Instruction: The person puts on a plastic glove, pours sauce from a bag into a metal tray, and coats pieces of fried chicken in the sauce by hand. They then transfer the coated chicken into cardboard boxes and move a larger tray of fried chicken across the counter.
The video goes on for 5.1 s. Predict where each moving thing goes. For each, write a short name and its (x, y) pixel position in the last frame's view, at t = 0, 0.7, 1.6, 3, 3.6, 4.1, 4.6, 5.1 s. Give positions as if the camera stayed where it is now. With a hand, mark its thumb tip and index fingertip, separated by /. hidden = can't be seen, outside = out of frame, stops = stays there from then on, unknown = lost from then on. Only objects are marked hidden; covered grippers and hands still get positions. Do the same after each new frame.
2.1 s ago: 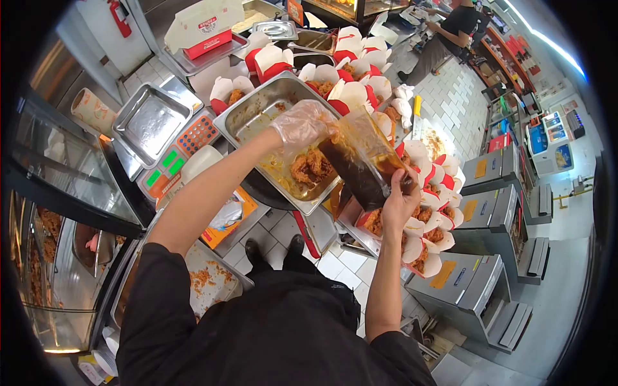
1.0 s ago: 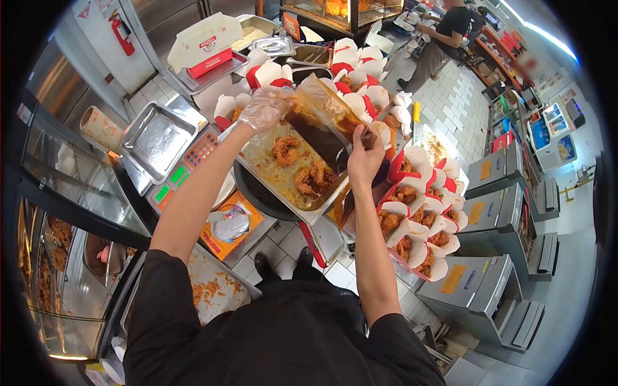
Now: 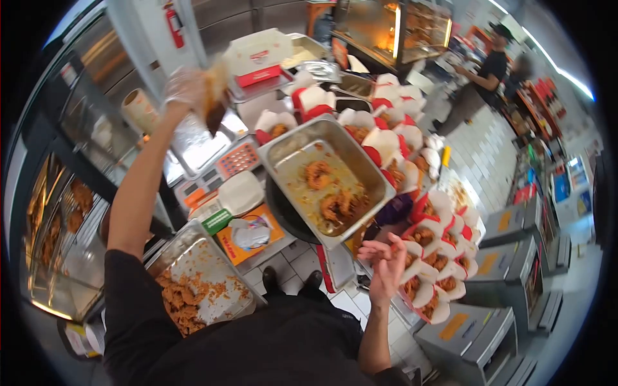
clear bag of dark sauce: (214, 96) (170, 159) (184, 148) stops
sauced fried chicken piece: (318, 175) (318, 175) (318, 178) (321, 186) (327, 182) (322, 179) (390, 139) (377, 148)
left hand: (203, 88)/(198, 84) (147, 149)/(141, 149) (332, 170)/(327, 152) (324, 199)/(330, 188) (321, 196)/(335, 171) (324, 184)/(337, 178) (393, 138)/(397, 138) (384, 146)/(388, 146)
right hand: (383, 261)/(391, 235) (372, 265)/(376, 244) (380, 270)/(381, 251) (393, 295)/(399, 278) (395, 294)/(400, 276) (403, 288)/(406, 272) (383, 333)/(386, 329) (387, 328)/(391, 325)

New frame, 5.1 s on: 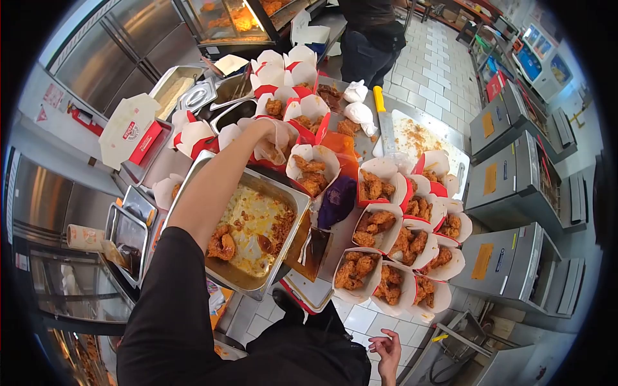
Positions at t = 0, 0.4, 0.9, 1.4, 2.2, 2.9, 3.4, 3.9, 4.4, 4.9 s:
curled sauced fried chicken piece: (221, 244) (221, 244) (216, 249) (213, 253) (268, 145) (278, 153) stops
left hand: (280, 144)/(288, 139) (231, 185)/(234, 160) (182, 226)/(190, 210) (229, 251)/(220, 239) (297, 145)/(293, 131) (315, 101)/(313, 99) (303, 133)/(298, 130) (298, 124)/(290, 121) (313, 128)/(305, 127) (307, 132)/(303, 129)
right hand: (377, 340)/(383, 332) (369, 327)/(380, 313) (210, 299)/(203, 294) (294, 315)/(296, 298) (371, 322)/(382, 309) (378, 312)/(387, 299) (420, 318)/(427, 303) (418, 323)/(426, 307) (413, 322)/(419, 306) (400, 322)/(410, 310)

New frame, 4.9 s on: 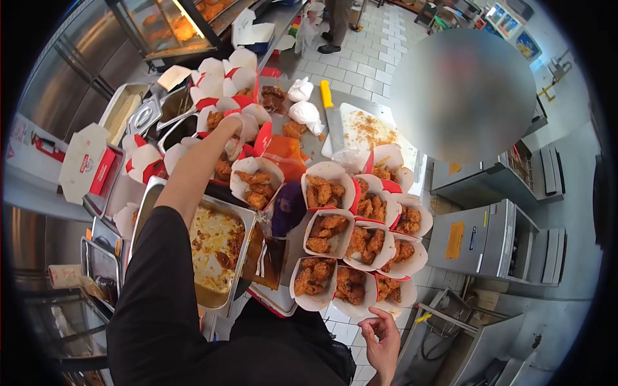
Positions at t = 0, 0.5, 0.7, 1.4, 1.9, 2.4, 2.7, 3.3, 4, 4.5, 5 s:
large steel tray of fried chicken: (212, 355) (212, 355) (212, 355) (212, 355) (212, 352) (202, 355) (216, 361) (309, 349) (448, 208) (411, 156) (405, 152)
handful of sauced fried chicken: (243, 138) (221, 115) (161, 180) (209, 286) stops
left hand: (251, 141)/(247, 138) (221, 114)/(233, 106) (162, 195)/(176, 175) outside outside outside outside outside (473, 207)/(447, 218) (384, 99)/(359, 113) (372, 110)/(351, 117)
right hand: (362, 324)/(372, 312) (339, 336)/(347, 321) (340, 336)/(347, 322) (220, 369)/(211, 359) (197, 361)/(191, 350) (195, 360)/(197, 352) outside (440, 371)/(447, 362) (516, 254)/(517, 262) (486, 181)/(486, 184) (471, 179)/(470, 179)

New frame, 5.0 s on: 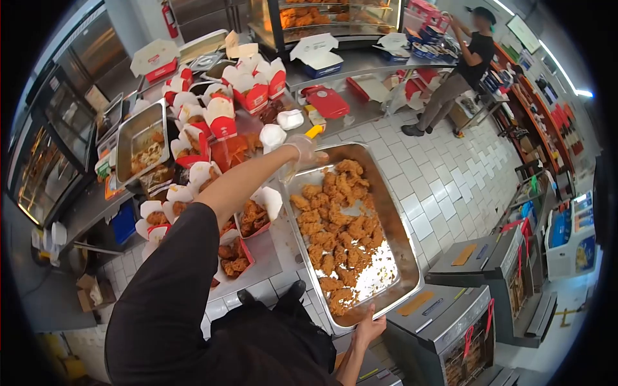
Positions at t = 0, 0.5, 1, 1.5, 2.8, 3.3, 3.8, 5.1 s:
large steel tray of fried chicken: (350, 232) (350, 219) (327, 217) (339, 220) (339, 220) (339, 220) (352, 217) (346, 203)
left hand: (324, 159)/(309, 154) (267, 193)/(261, 171) (93, 270)/(95, 256) outside/(218, 379) (130, 149)/(140, 132) (117, 162)/(123, 146) (86, 216)/(84, 201) (295, 190)/(285, 186)
right hand: (372, 306)/(373, 306) (376, 292)/(379, 289) (350, 291)/(349, 299) (378, 321)/(372, 318) (217, 370)/(219, 368) (226, 371)/(237, 370) (359, 309)/(360, 307) (357, 358)/(354, 362)

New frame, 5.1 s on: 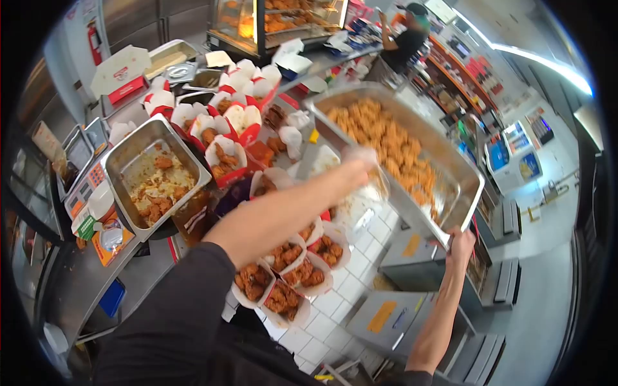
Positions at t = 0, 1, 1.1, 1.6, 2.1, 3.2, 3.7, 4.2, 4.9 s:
clear bag of dark sauce: (66, 171) (66, 171) (66, 171) (66, 171) (61, 166) (35, 281) (28, 265) stops
large steel tray of fried chicken: (396, 159) (101, 340) (94, 342) (81, 315) (79, 312) (75, 318) (79, 314) (79, 319) (82, 213)
small shallow steel tray: (76, 156) (76, 156) (76, 156) (76, 156) (68, 162) (39, 277) (29, 260) stops
left hand: (367, 159)/(361, 158) (123, 383)/outside (120, 380)/(121, 383) (96, 352)/(100, 358) (96, 349)/(104, 353) (95, 355)/(103, 355) (93, 362)/(97, 362) (89, 373)/(92, 375) (33, 222)/(36, 220)
right hand: (452, 229)/(452, 232) (136, 333)/(134, 326) (123, 329)/(124, 323) (87, 178)/(95, 186) (91, 166)/(91, 174) (45, 293)/(50, 296) (91, 279)/(89, 270) (96, 293)/(97, 285) (127, 262)/(128, 254)

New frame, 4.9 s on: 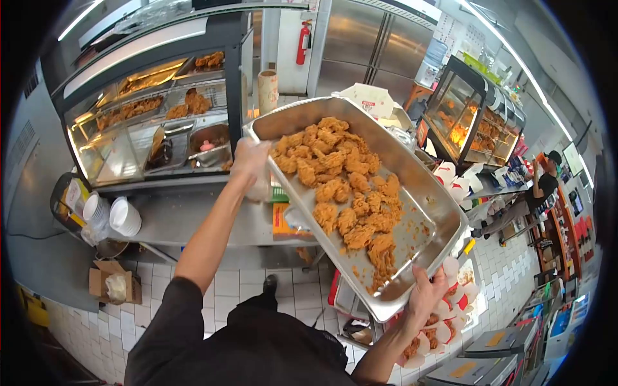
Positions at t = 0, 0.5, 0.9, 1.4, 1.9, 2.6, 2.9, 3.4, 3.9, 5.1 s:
large steel tray of fried chicken: (355, 198) (332, 120) (306, 129) (303, 151) (304, 154) (305, 144) stops
handful of sauced fried chicken: (376, 234) (376, 234) (376, 234) (376, 234) (376, 234) (376, 234) (376, 234) (376, 234) (378, 240) (372, 176)
plain fried chicken piece: hidden (323, 152) (293, 154) (289, 173) (290, 174) (299, 165) (302, 164) (377, 223) (374, 236) (377, 166)
wide red box with open white lid: (369, 100) (368, 108) (367, 115) (367, 114) (369, 108) stops
left hand: (268, 145)/(266, 147) (277, 89)/(277, 86) (271, 95)/(270, 93) (268, 117)/(267, 115) (275, 113)/(274, 111) (299, 169)/(298, 141) (306, 172)/(313, 150) (382, 226)/(396, 224) (368, 240)/(376, 238) (361, 182)/(366, 166)
right hand: (417, 264)/(420, 260) (324, 150)/(334, 150) (292, 148)/(318, 157) (261, 177)/(274, 184) (285, 202)/(291, 200) (384, 273)/(384, 273) (391, 272)/(390, 272) (389, 277)/(390, 278) (406, 309)/(405, 309) (380, 226)/(382, 225)

